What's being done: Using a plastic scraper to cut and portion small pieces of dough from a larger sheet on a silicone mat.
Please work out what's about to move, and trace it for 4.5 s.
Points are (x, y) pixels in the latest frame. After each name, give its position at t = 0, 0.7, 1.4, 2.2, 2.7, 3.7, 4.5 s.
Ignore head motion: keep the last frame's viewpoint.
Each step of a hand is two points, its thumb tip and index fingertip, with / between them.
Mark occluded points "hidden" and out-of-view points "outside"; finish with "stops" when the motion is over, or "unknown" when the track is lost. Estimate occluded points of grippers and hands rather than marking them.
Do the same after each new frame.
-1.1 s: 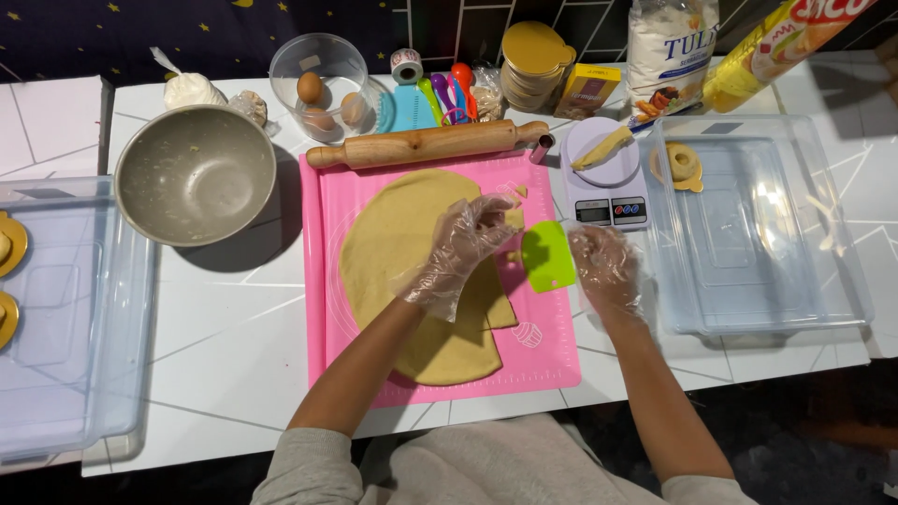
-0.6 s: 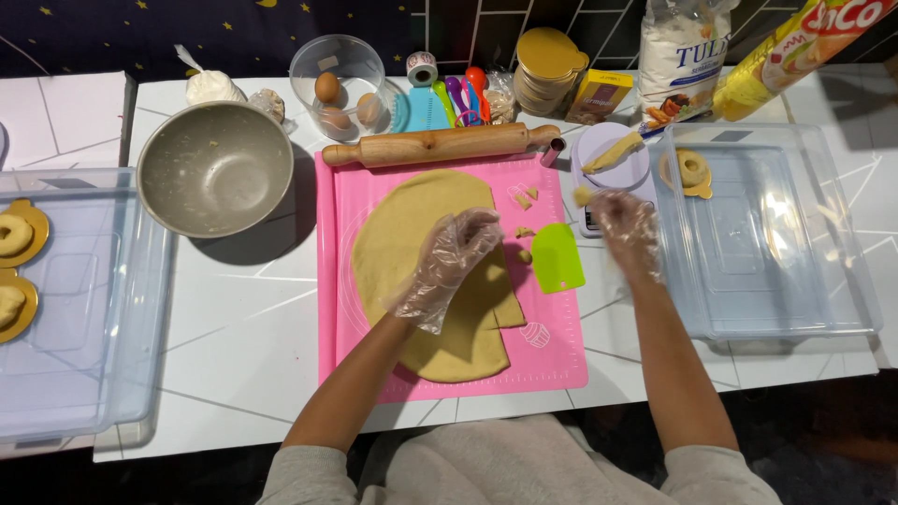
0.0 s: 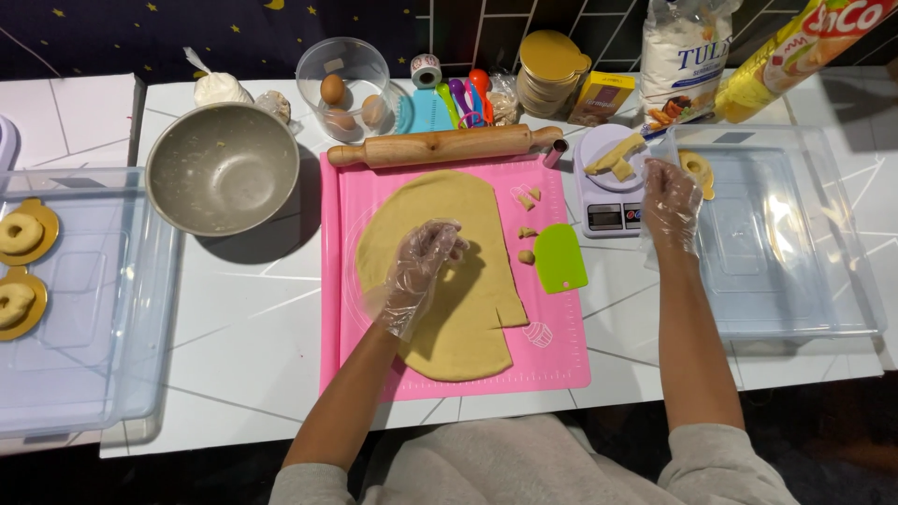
long strip of dough: (616, 154) (616, 154) (616, 154) (616, 154) (616, 154) (608, 157) (494, 204)
small rounded dough scrap: (526, 257) (526, 257) (526, 257) (537, 212) (529, 196) (529, 196) hidden
left hand: (456, 232)/(462, 230) (448, 231)/(454, 225) (457, 227)/(464, 225) (450, 229)/(457, 228) (452, 230)/(459, 228) (451, 229)/(457, 227) (494, 219)/(479, 183)
right hand: (651, 163)/(645, 163) (698, 166)/(679, 162) (631, 185)/(626, 183) (532, 219)/(534, 206) (555, 181)/(557, 167) (622, 169)/(618, 149) (494, 221)/(489, 197)

